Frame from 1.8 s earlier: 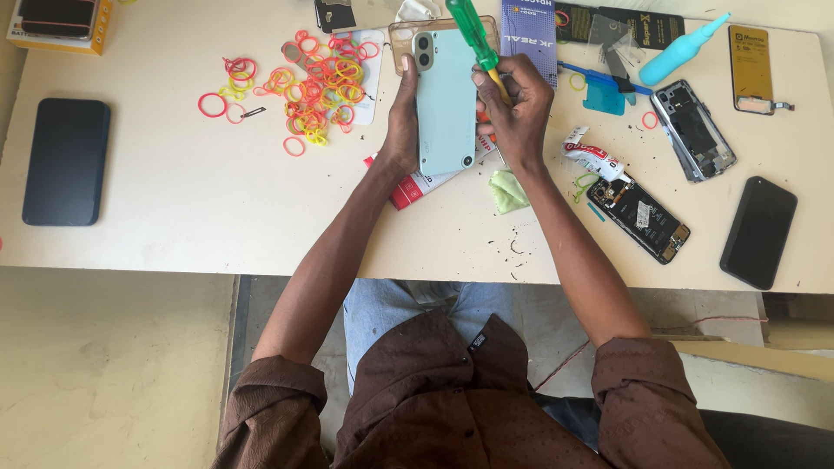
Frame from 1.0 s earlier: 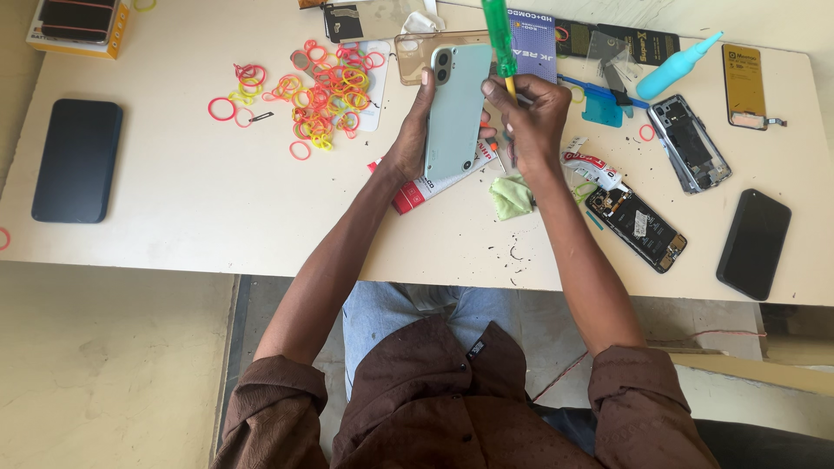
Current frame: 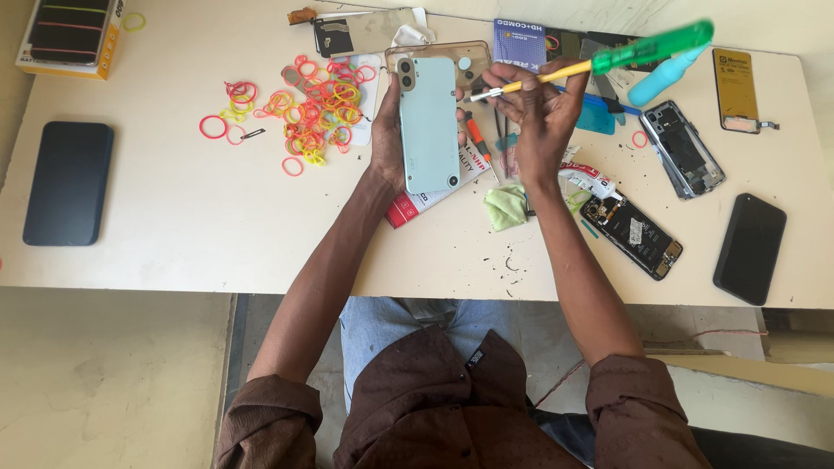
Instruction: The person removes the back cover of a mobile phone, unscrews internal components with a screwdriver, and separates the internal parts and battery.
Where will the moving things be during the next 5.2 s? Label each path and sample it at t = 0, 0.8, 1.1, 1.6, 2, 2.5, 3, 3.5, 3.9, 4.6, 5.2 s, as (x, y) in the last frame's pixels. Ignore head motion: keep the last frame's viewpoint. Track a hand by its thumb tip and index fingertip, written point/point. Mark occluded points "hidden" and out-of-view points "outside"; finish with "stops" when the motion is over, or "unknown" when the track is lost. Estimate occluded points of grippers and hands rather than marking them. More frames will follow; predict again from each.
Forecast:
green and yellow screwdriver: (584, 66) (559, 92) (557, 86) (555, 76) (552, 81) (547, 80) (571, 75) (567, 76) (550, 85) stops
left hand: (388, 75)/(450, 79) (395, 76)/(461, 91) (401, 78)/(457, 85) (405, 80)/(458, 90) (404, 79)/(459, 91) (407, 83)/(456, 90) (403, 69)/(465, 88) (405, 75)/(457, 86) (407, 77)/(459, 87) (407, 78)/(461, 94) (404, 79)/(458, 94)
right hand: (529, 76)/(541, 66) (509, 89)/(522, 86) (506, 88)/(521, 81) (495, 80)/(512, 77) (489, 90)/(507, 86) (494, 87)/(502, 85) (508, 75)/(521, 76) (505, 80)/(521, 80) (495, 88)/(515, 84) (488, 94)/(492, 96) (495, 92)/(493, 89)

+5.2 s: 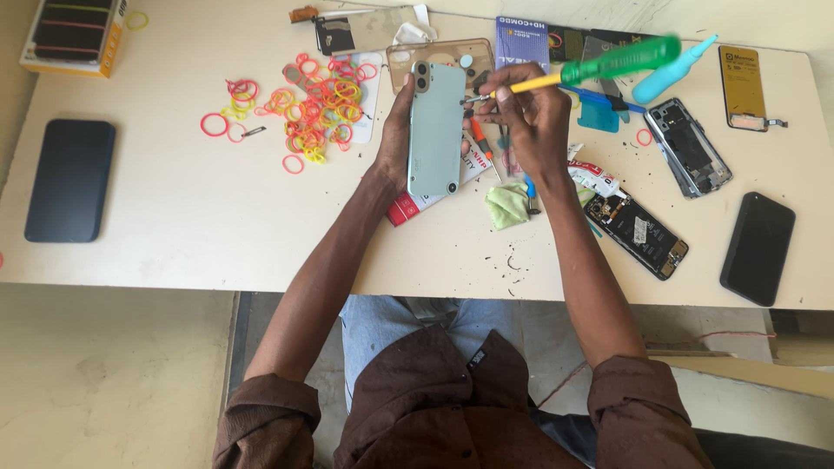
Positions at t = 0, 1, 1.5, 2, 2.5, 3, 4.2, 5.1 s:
green and yellow screwdriver: (558, 79) (548, 68) (554, 65) (537, 82) (554, 82) (543, 84) (560, 67) (549, 81)

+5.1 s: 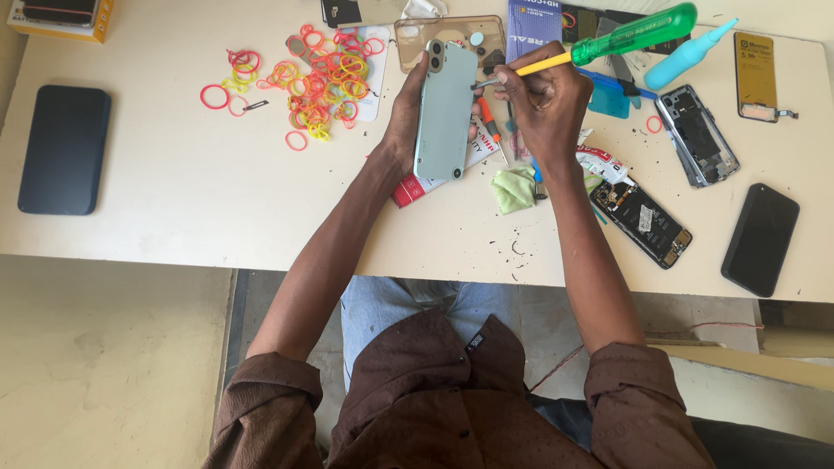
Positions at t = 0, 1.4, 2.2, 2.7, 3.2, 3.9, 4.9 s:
light blue phone: (446, 109) (443, 105) (436, 98) (440, 100) (452, 114) (456, 126) (456, 119)
green and yellow screwdriver: (568, 57) (583, 20) (465, 24) (461, 13) (515, 0) (500, 51) (519, 38)
left hand: (418, 53)/(473, 72) (409, 48)/(464, 51) (396, 46)/(461, 36) (403, 51)/(461, 42) (427, 52)/(471, 35) (447, 63)/(496, 91) (429, 60)/(481, 28)
right hand: (501, 68)/(515, 68) (555, 49)/(547, 36) (472, 36)/(469, 20) (473, 29)/(472, 19) (488, 21)/(492, 19) (477, 67)/(482, 59) (499, 54)/(498, 59)

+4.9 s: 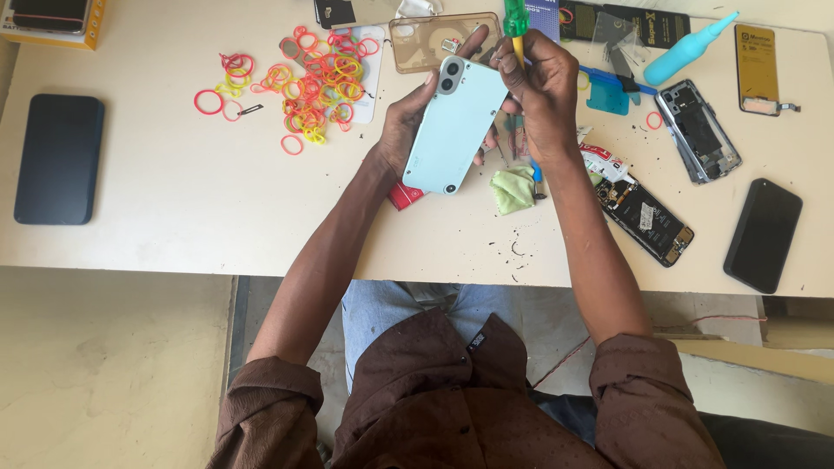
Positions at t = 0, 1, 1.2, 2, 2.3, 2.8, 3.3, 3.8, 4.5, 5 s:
light blue phone: (455, 125) (450, 134) (451, 133) (454, 141) (454, 141) (450, 139) (448, 141) (447, 140) (452, 135) (445, 130)
green and yellow screwdriver: (517, 42) (487, 69) (487, 69) (496, 69) (492, 70) (490, 73) (490, 77) (488, 74) (495, 68) (598, 15)
left hand: (426, 67)/(479, 32) (434, 72)/(486, 93) (434, 72)/(488, 94) (439, 73)/(500, 96) (439, 73)/(494, 97) (439, 75)/(492, 99) (437, 75)/(490, 106) (436, 73)/(488, 98) (438, 97)/(488, 99) (431, 70)/(473, 57)
right hand: (497, 58)/(497, 63) (475, 77)/(487, 66) (473, 77)/(487, 68) (478, 81)/(485, 75) (480, 82)/(484, 79) (479, 82)/(487, 78) (477, 86)/(487, 78) (476, 81)/(486, 75) (487, 79)/(493, 74) (582, 27)/(567, 22)

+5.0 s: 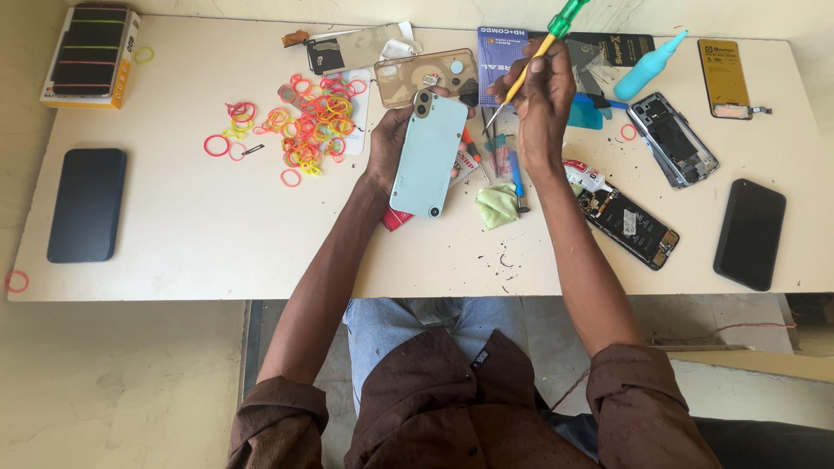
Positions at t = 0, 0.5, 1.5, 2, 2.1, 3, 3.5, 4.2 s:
light blue phone: (429, 154) (427, 155) (428, 163) (429, 167) (425, 164) (380, 130) (379, 117) (409, 134)
green and yellow screwdriver: (545, 46) (535, 76) (464, 117) (455, 121) (454, 119) (475, 113) (483, 87) (524, 80)
left hand: (411, 104)/(447, 90) (409, 105)/(440, 97) (421, 113)/(455, 119) (422, 108)/(457, 128) (415, 107)/(455, 118) (366, 77)/(402, 71) (343, 72)/(397, 75) (370, 84)/(416, 66)
right hand: (532, 56)/(521, 54) (494, 74)/(520, 67) (452, 113)/(451, 99) (465, 121)/(458, 108) (468, 122)/(461, 110) (477, 122)/(479, 107) (485, 94)/(485, 86) (478, 88)/(502, 78)

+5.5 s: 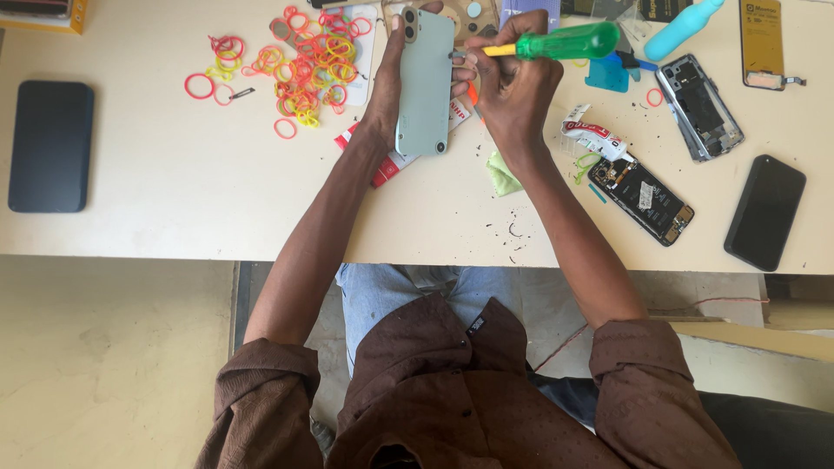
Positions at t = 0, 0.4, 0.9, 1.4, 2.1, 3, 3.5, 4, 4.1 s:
green and yellow screwdriver: (515, 50) (533, 36) (530, 39) (526, 26) (528, 33) (551, 16) (540, 27) stops
left hand: (391, 19)/(445, 17) (393, 22)/(440, 9) (391, 22)/(437, 10) (395, 22)/(441, 11) (395, 21)/(441, 11) (388, 22)/(440, 20) (399, 25)/(453, 42) (396, 24)/(438, 17) (395, 24)/(438, 13)
right hand: (475, 43)/(499, 44) (483, 39)/(511, 38) (481, 38)/(507, 39) (485, 47)/(495, 33) (486, 41)/(521, 17) (500, 32)/(521, 12) (486, 32)/(508, 30) (492, 35)/(523, 7) (490, 36)/(519, 8)

